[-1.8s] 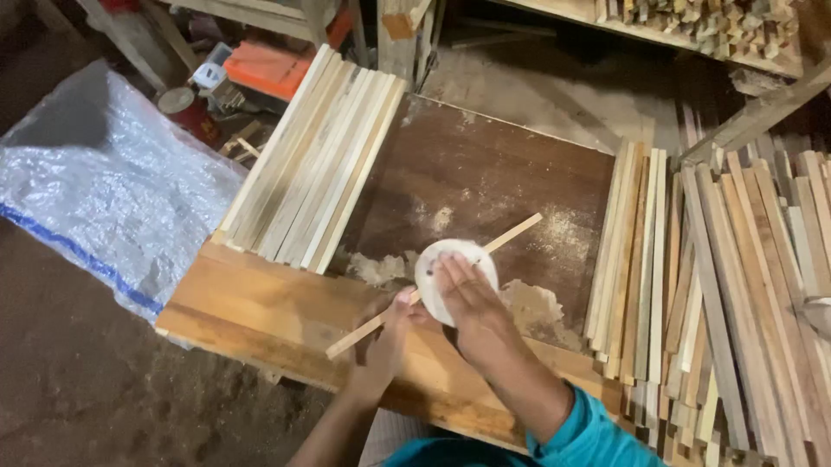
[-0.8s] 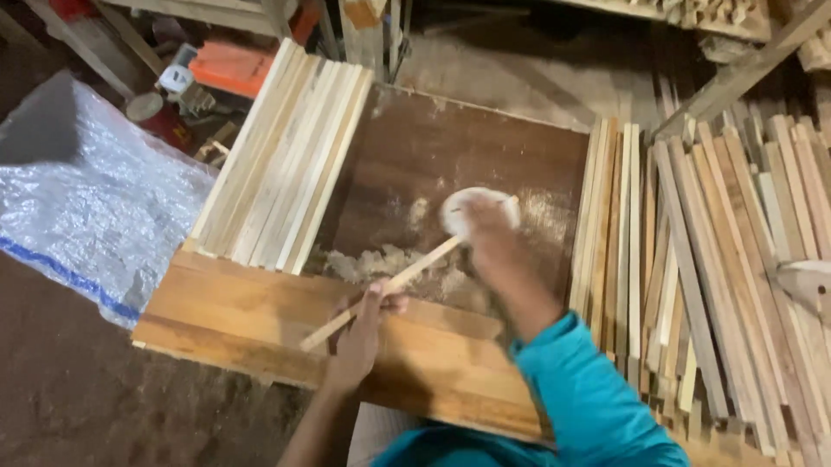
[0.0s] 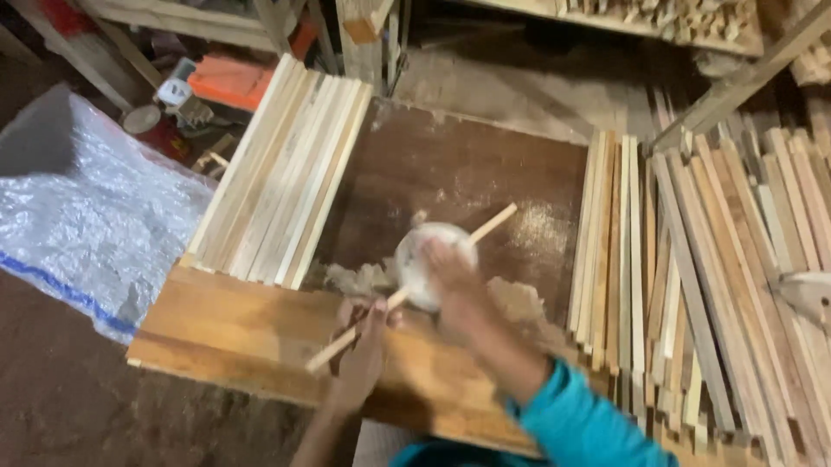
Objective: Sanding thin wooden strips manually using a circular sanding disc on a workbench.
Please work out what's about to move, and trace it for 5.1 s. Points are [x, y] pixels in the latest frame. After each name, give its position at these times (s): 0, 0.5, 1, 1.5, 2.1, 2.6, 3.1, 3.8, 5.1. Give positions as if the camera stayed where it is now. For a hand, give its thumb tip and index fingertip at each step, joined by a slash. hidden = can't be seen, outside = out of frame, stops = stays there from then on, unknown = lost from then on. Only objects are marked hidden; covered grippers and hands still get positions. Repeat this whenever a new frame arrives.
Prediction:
white round sanding disc: [436, 263] [449, 263] [482, 234] [502, 223] [481, 225] [452, 251] [486, 222] [467, 238] [449, 276]
left hand: [381, 305]/[379, 311] [379, 304]/[375, 310] [381, 303]/[379, 308] [396, 308]/[397, 303] [395, 312]/[397, 310] [393, 313]/[391, 312] [388, 308]/[390, 303] [396, 319]/[394, 318] [394, 319]/[391, 316]
right hand: [451, 283]/[427, 235] [457, 277]/[438, 259] [476, 232]/[476, 222] [496, 222]/[476, 221] [479, 250]/[468, 216] [471, 280]/[441, 228] [488, 254]/[471, 208] [464, 271]/[453, 228] [455, 278]/[439, 250]

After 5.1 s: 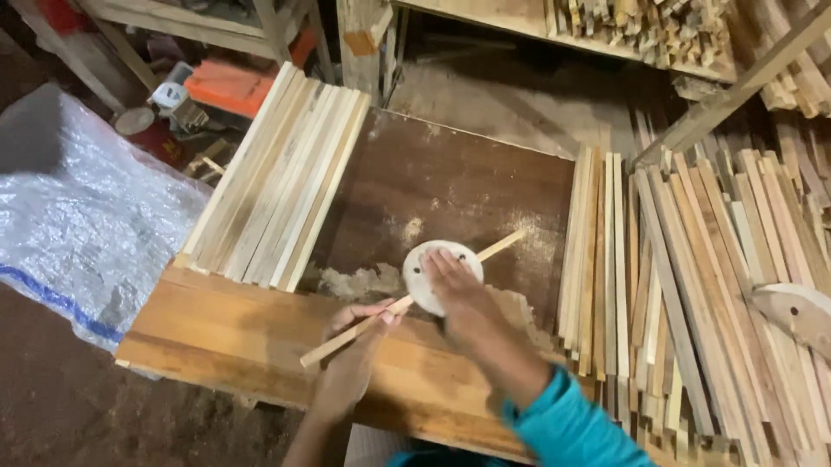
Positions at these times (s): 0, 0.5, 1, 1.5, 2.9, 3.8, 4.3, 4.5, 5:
white round sanding disc: [443, 275] [447, 253] [481, 224] [498, 233] [482, 326] [505, 256] [514, 255] [436, 288] [425, 305]
thin tan wooden strip: [413, 297] [418, 290] [415, 287] [418, 294] [381, 228] [399, 314] [401, 310] stops
left hand: [390, 315]/[386, 312] [395, 314]/[391, 317] [390, 317]/[386, 314] [395, 316]/[393, 313] [451, 306]/[455, 297] [388, 337]/[408, 318] [376, 312]/[392, 342] [381, 315]/[399, 333] [381, 315]/[393, 343]
right hand: [449, 277]/[433, 250] [443, 255]/[426, 244] [479, 242]/[467, 212] [492, 232]/[485, 216] [480, 324]/[467, 309] [508, 284]/[490, 244] [496, 253]/[494, 237] [441, 296]/[436, 263] [437, 319]/[421, 276]

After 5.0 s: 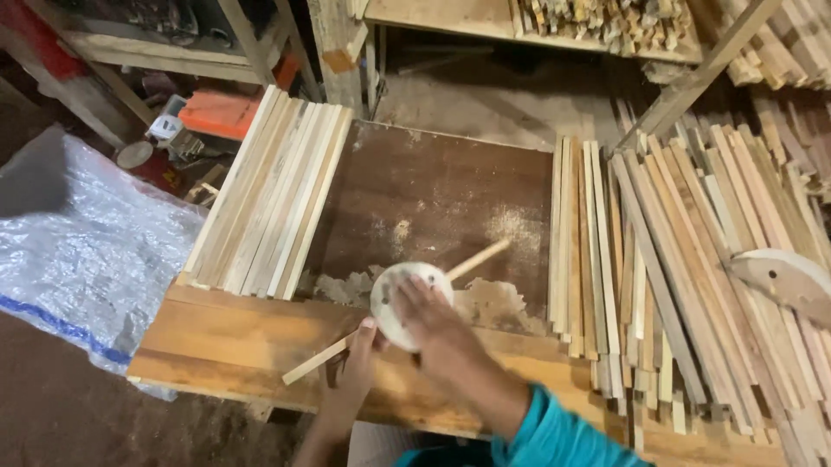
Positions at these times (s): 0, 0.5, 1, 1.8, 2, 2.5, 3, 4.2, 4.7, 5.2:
white round sanding disc: [412, 305] [434, 273] [460, 254] [415, 292] [502, 235] [498, 224] [499, 230] [460, 250] [461, 265] [456, 266]
thin tan wooden strip: [396, 311] [402, 303] [395, 298] [392, 310] [404, 305] [400, 302] [400, 306] [412, 300] stops
left hand: [370, 318]/[385, 344] [373, 312]/[390, 326] [367, 312]/[364, 316] [368, 318]/[366, 325] [374, 318]/[372, 323] [375, 320]/[370, 323] [379, 323]/[376, 319] [386, 329]/[385, 324] [387, 324]/[390, 317] [387, 338]/[390, 331]
right hand: [424, 317]/[405, 277] [426, 268]/[416, 269] [439, 254]/[434, 252] [414, 278]/[402, 275] [500, 268]/[483, 227] [499, 251]/[485, 213] [491, 264]/[477, 219] [454, 244]/[451, 240] [449, 248]/[452, 257] [456, 260]/[445, 271]

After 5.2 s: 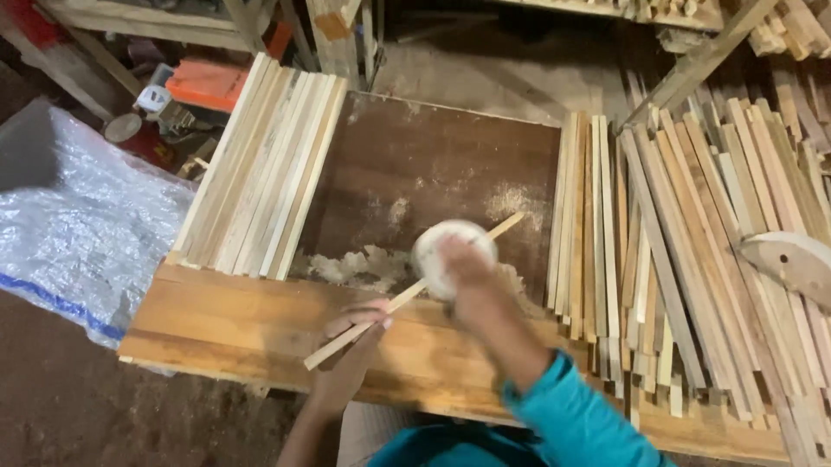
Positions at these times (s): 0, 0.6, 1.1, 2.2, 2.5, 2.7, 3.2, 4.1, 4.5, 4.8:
white round sanding disc: [454, 257] [506, 222] [510, 213] [505, 188] [409, 217] [335, 177] [259, 153] [264, 155] [376, 276] [424, 320]
thin tan wooden strip: [414, 291] [417, 297] [414, 290] [402, 275] [342, 226] [301, 198] [249, 177] [248, 172] hidden hidden
left hand: [382, 331]/[384, 325] [392, 336]/[391, 327] [380, 309]/[386, 300] [371, 310]/[378, 305] [326, 279]/[321, 268] [272, 273]/[270, 263] [221, 239]/[222, 239] [220, 217]/[185, 215] [224, 221]/[187, 209] [220, 210]/[161, 193]
right hand: [455, 251]/[443, 261] [495, 242]/[483, 213] [510, 234]/[497, 203] [513, 188]/[509, 181] [403, 175]/[410, 183] [317, 155]/[334, 168] [248, 142]/[276, 132] [265, 145]/[278, 146] [370, 260]/[376, 252] [433, 305]/[430, 297]

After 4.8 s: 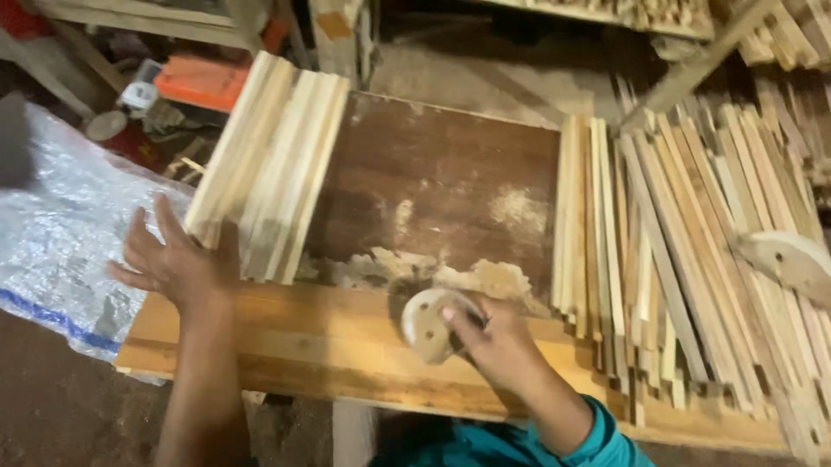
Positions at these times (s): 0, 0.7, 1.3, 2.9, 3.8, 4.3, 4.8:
white round sanding disc: [439, 323] [724, 343] [696, 311] [487, 238] [513, 214] [509, 211] [524, 202]
thin pale wooden strip: [610, 227] [609, 244] [582, 205] [422, 283] [422, 277] stops
left hand: [225, 215]/[161, 198] [658, 283]/[627, 256] [594, 274]/[572, 235] [413, 287]/[414, 285] [411, 284]/[415, 278] [413, 285]/[412, 287] [419, 286]/[420, 290]
right hand: [448, 309]/[442, 300] [740, 365]/[715, 379] [709, 336]/[701, 299] [488, 265]/[478, 237] [502, 229]/[490, 205] [508, 226]/[489, 201] [522, 223]/[503, 192]

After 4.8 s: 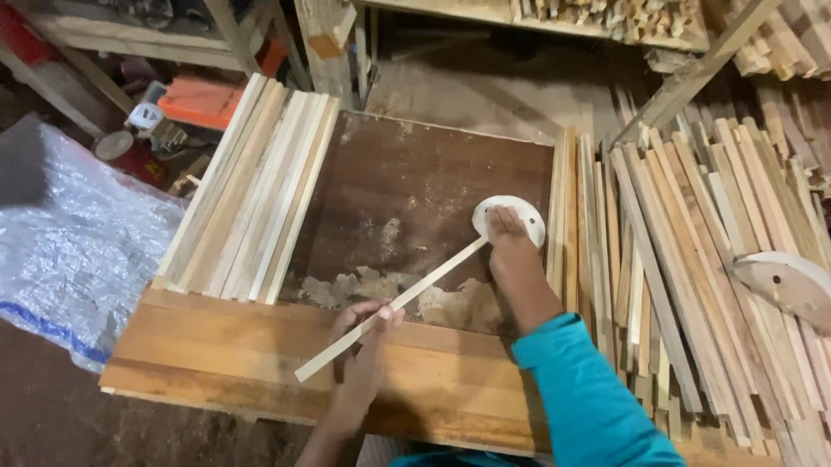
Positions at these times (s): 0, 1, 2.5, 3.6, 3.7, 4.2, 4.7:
white round sanding disc: [508, 223] [508, 230] [492, 228] [448, 272] [480, 240] [507, 242] [508, 241]
right hand: [507, 244]/[486, 213] [503, 269]/[487, 221] [485, 258]/[464, 215] [451, 299]/[429, 260] [482, 278]/[460, 239] [494, 266]/[477, 232] [498, 267]/[483, 222]

